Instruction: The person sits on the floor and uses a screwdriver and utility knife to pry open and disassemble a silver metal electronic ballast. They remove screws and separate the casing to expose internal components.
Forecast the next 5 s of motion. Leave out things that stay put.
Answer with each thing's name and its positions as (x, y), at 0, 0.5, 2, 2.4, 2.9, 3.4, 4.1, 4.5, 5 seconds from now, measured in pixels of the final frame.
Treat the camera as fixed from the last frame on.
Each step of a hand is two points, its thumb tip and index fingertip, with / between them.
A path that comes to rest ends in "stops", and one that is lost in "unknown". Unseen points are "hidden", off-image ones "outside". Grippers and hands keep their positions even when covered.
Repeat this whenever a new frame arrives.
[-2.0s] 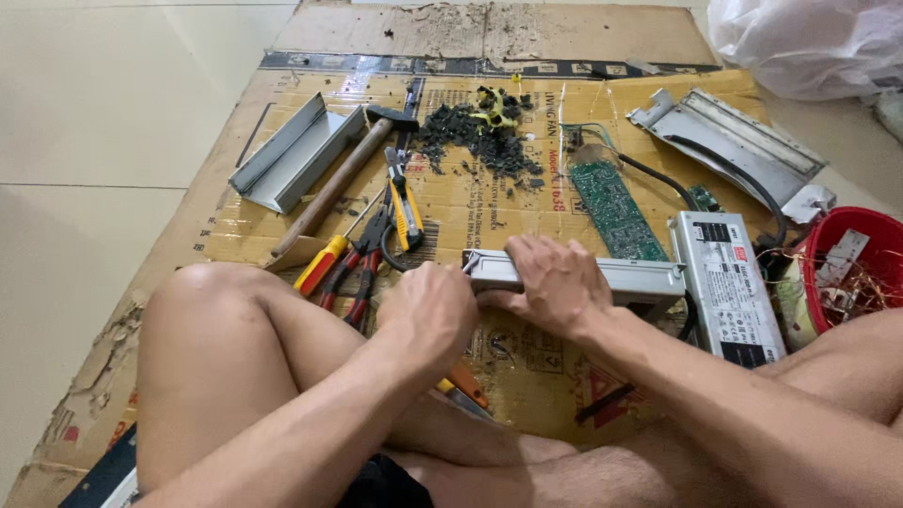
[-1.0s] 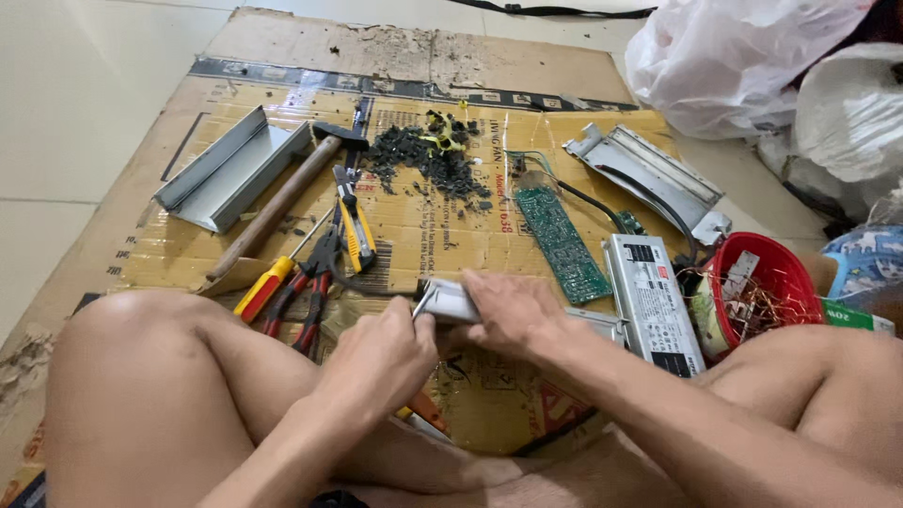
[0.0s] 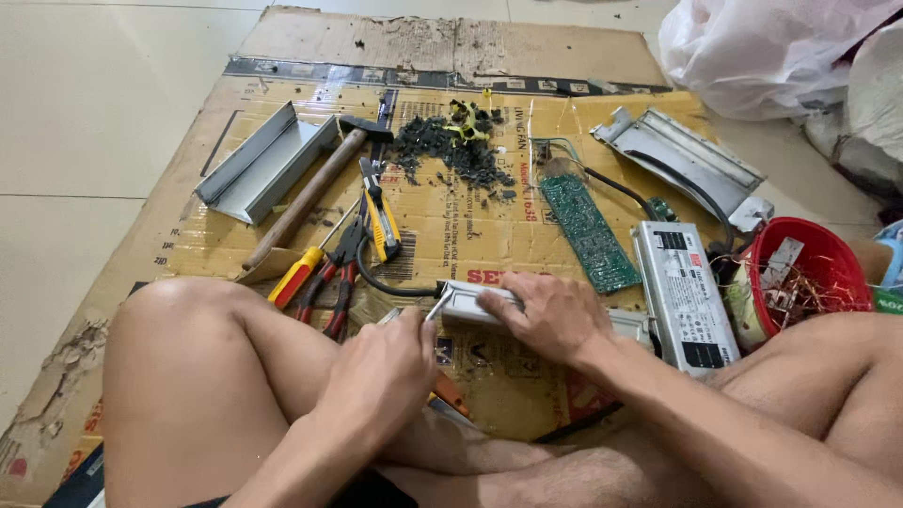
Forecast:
screwdriver with steel shaft: (433, 312) (435, 306) (453, 296) (458, 296) (451, 302) (465, 298) (469, 289) (455, 300) (452, 307)
left hand: (432, 324)/(418, 343) (423, 325)/(415, 332) (456, 300)/(445, 348) (454, 294)/(462, 341) (457, 310)/(433, 331) (459, 309)/(480, 345) (470, 299)/(494, 318) (454, 307)/(440, 347) (456, 330)/(441, 332)
right hand: (482, 297)/(514, 312) (471, 323)/(510, 311) (470, 321)/(494, 285) (473, 325)/(507, 297) (470, 325)/(488, 280) (476, 322)/(496, 284) (476, 310)/(482, 276) (475, 320)/(503, 293) (470, 327)/(510, 298)

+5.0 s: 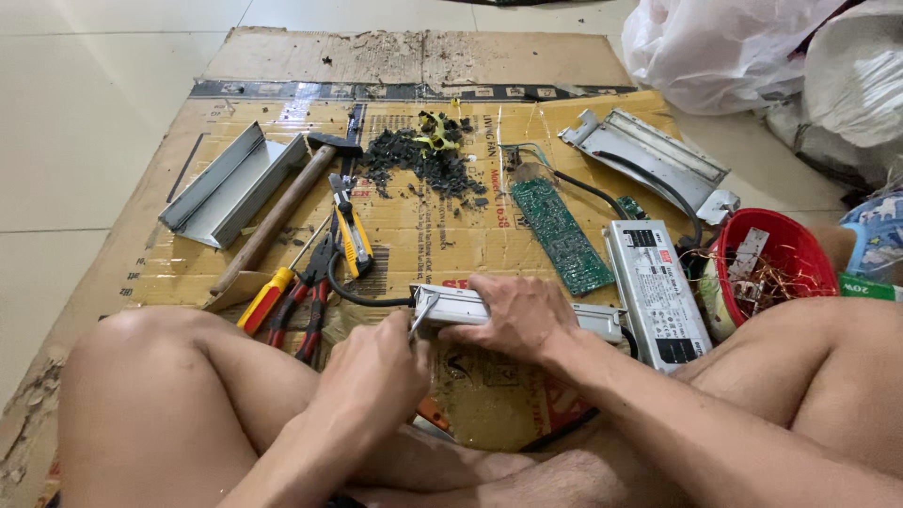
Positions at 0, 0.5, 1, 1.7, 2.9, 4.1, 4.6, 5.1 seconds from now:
screwdriver with steel shaft: (418, 320) (448, 300) (422, 318) (416, 321) (427, 306) (428, 308) (432, 302) (439, 306)
left hand: (422, 344)/(409, 347) (446, 307)/(437, 331) (432, 334)/(411, 344) (422, 336)/(408, 347) (425, 314)/(413, 339) (424, 315)/(413, 356) (430, 306)/(422, 350) (442, 313)/(424, 359)
right hand: (440, 339)/(480, 306) (467, 326)/(478, 289) (447, 291)/(491, 311) (443, 282)/(474, 296) (437, 322)/(458, 283) (441, 324)/(472, 297) (450, 331)/(478, 285) (457, 330)/(484, 295)

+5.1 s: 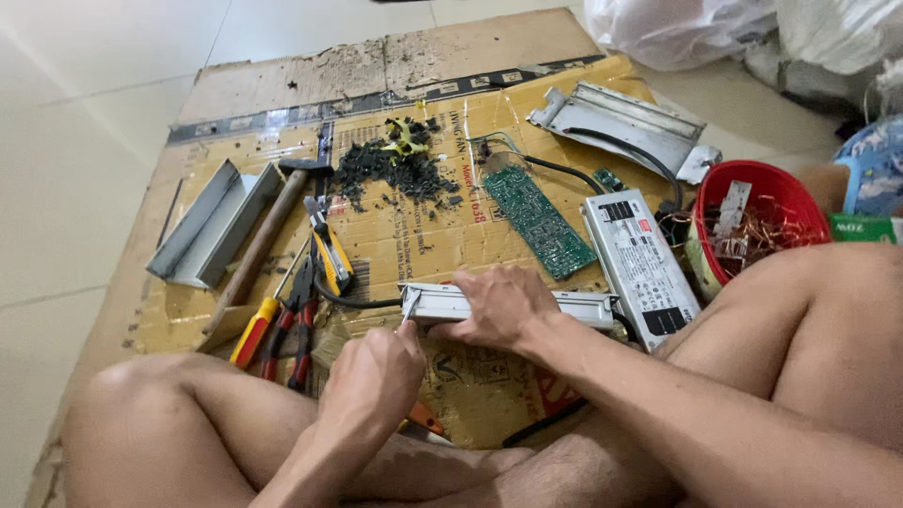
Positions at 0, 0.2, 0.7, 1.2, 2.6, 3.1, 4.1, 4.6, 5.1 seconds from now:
left hand: (409, 324)/(401, 371) (409, 322)/(401, 378) (413, 309)/(424, 362) (415, 314)/(421, 365) (408, 325)/(411, 391) (402, 325)/(402, 362) (401, 330)/(406, 366) (391, 340)/(380, 389) (404, 327)/(384, 348)

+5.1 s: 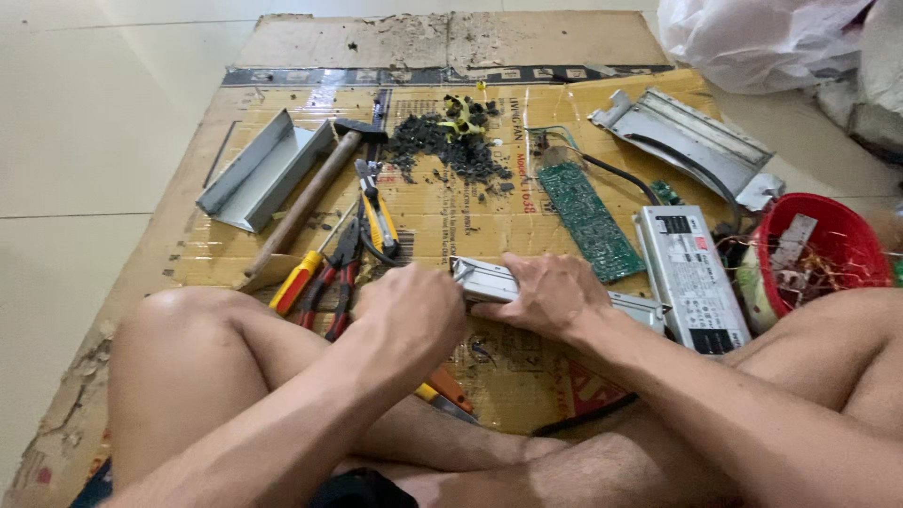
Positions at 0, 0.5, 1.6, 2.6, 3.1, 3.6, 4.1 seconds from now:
left hand: (461, 296)/(436, 315) (462, 276)/(469, 317) (458, 290)/(433, 313) (451, 298)/(440, 318) (458, 301)/(446, 326) (470, 294)/(478, 340) (472, 280)/(442, 313)

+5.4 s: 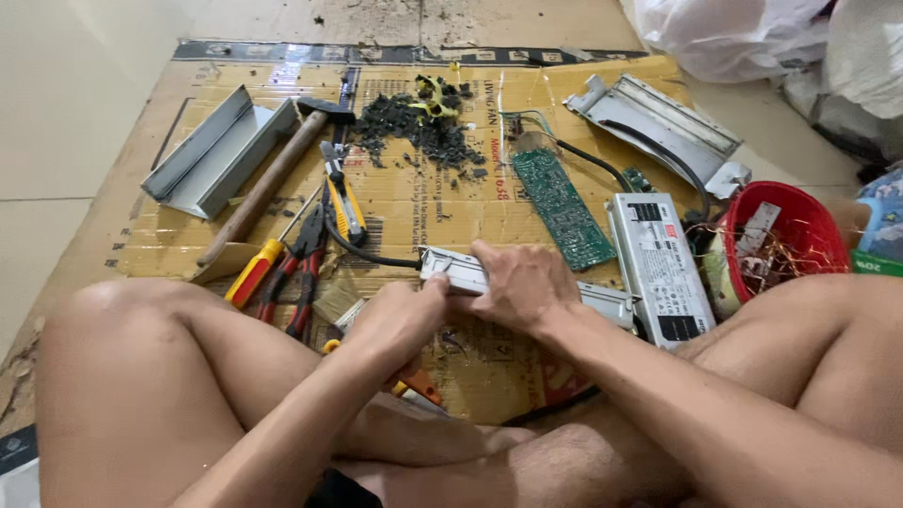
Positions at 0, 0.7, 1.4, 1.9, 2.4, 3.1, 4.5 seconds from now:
screwdriver with steel shaft: (442, 274) (433, 272) (415, 291) (433, 276) (435, 279) (439, 266) (456, 265)
left hand: (448, 284)/(439, 351) (435, 279)/(418, 319) (415, 313)/(394, 334) (424, 299)/(398, 321) (441, 280)/(410, 315) (441, 277)/(411, 304) (462, 274)/(450, 313)
right hand: (461, 304)/(485, 272) (466, 292)/(491, 271) (436, 317)/(480, 275) (444, 307)/(484, 282) (448, 309)/(486, 274) (464, 301)/(484, 269) (463, 301)/(489, 269)

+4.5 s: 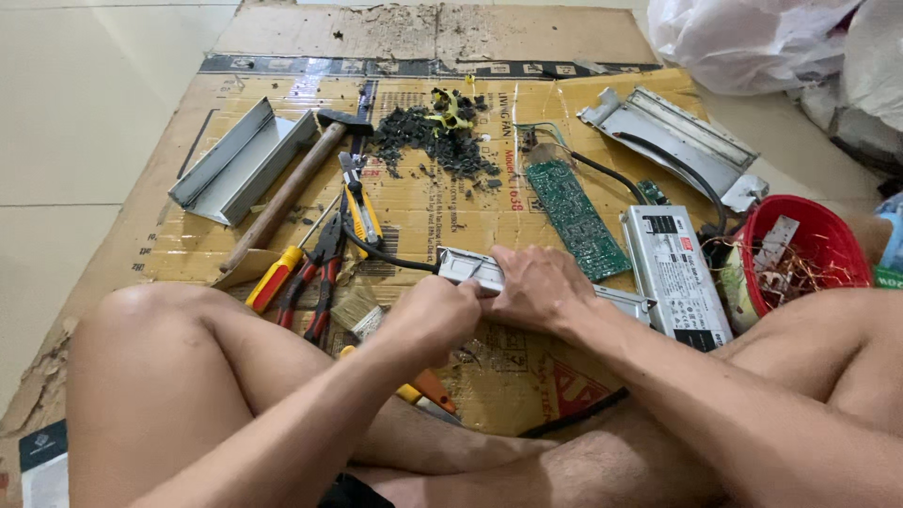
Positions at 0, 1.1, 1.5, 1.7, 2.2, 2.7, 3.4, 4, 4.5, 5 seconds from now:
screwdriver with steel shaft: (471, 275) (471, 281) (470, 280) (473, 281) (476, 289) (471, 306) stops
left hand: (478, 284)/(465, 322) (470, 278)/(459, 322) (476, 289)/(460, 326) (475, 291)/(472, 333) (488, 298)/(483, 344) (494, 327)/(478, 360) (465, 309)/(453, 341) (475, 315)/(454, 338) (472, 318)/(453, 342) (465, 310)/(455, 349)
right hand: (477, 310)/(503, 280) (477, 308)/(501, 276) (477, 308)/(502, 279) (482, 304)/(502, 281) (485, 303)/(507, 280) (480, 330)/(507, 290) (481, 282)/(487, 269) (486, 265)/(493, 274) (505, 272)/(520, 289) (506, 278)/(530, 300)

